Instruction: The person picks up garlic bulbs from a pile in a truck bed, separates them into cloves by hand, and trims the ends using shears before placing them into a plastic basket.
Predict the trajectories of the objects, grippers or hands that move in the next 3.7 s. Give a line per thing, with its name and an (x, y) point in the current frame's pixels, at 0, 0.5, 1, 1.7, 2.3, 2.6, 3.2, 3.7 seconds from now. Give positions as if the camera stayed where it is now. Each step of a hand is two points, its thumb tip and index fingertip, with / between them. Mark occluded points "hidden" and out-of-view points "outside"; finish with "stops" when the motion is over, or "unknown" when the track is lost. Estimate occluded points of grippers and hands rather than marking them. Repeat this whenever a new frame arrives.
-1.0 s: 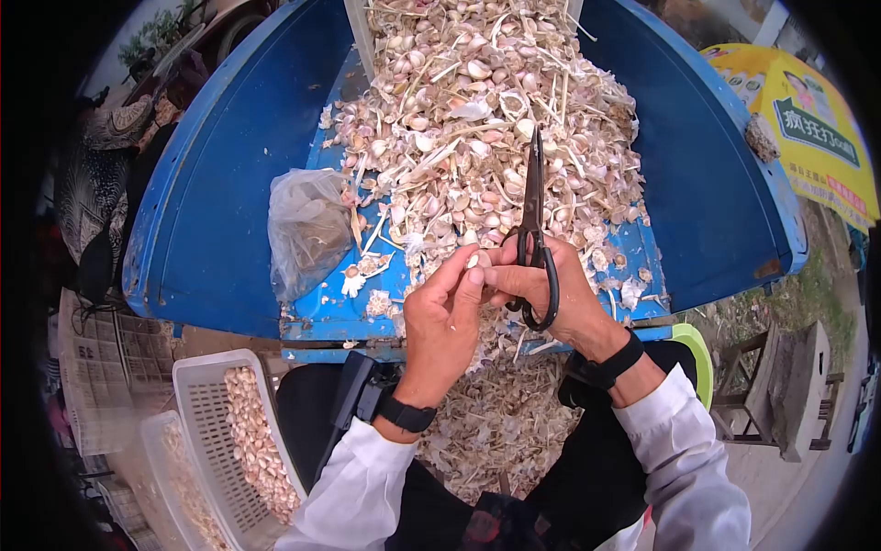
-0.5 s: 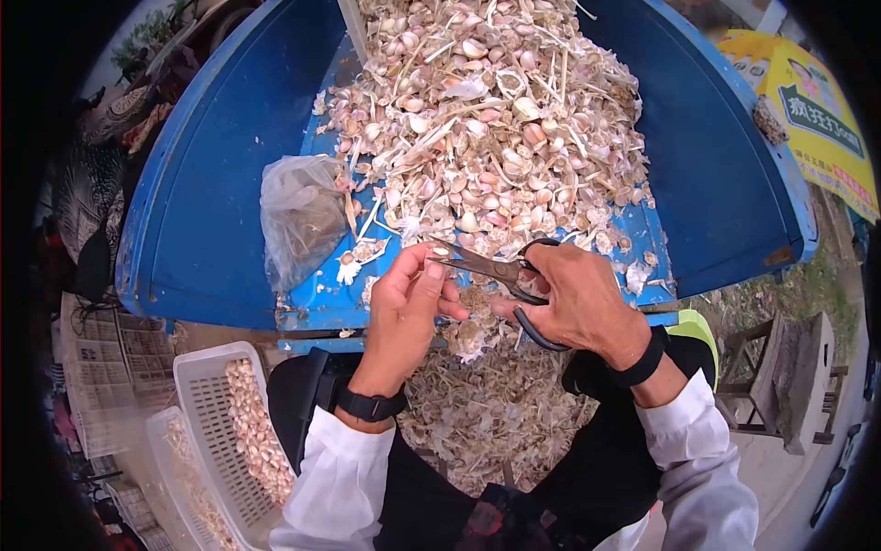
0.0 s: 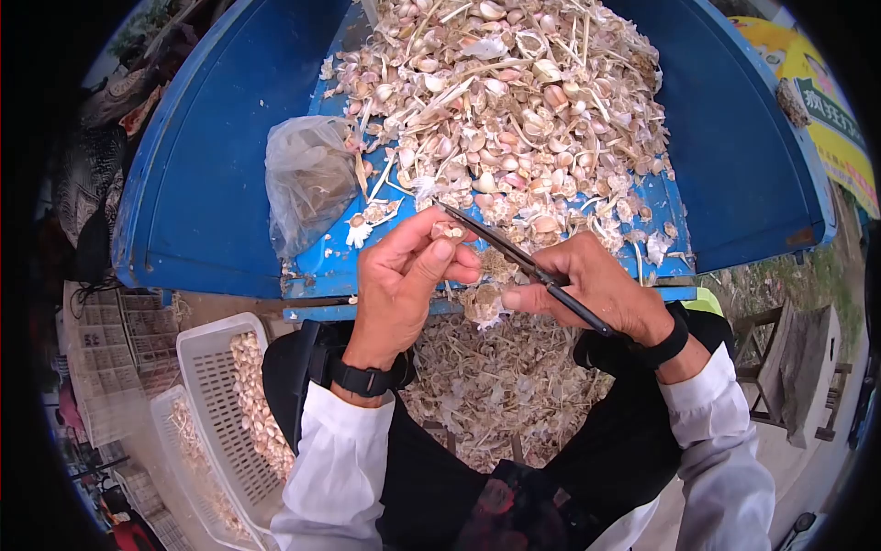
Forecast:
black metal shears: (526, 264) (524, 201) (553, 197) (527, 251) (493, 146) (509, 181) (769, 358) (509, 185)
pale garlic clove: (446, 231) (481, 264) hidden hidden hidden hidden hidden hidden
pale garlic clove: hidden hidden (521, 236) (465, 230) hidden hidden hidden hidden
left hand: (447, 237)/(459, 218) (467, 235)/(485, 239) (518, 240)/(526, 222) (443, 227)/(467, 210) (432, 216)/(452, 240) (483, 251)/(483, 266) (480, 208)/(474, 203) (407, 197)/(427, 206)
right hand: (513, 300)/(563, 296) (544, 222)/(558, 210) (540, 239)/(562, 228) (509, 286)/(543, 281) (459, 185)/(481, 183) (469, 214)/(496, 222) (753, 361)/(758, 357) (537, 214)/(553, 203)

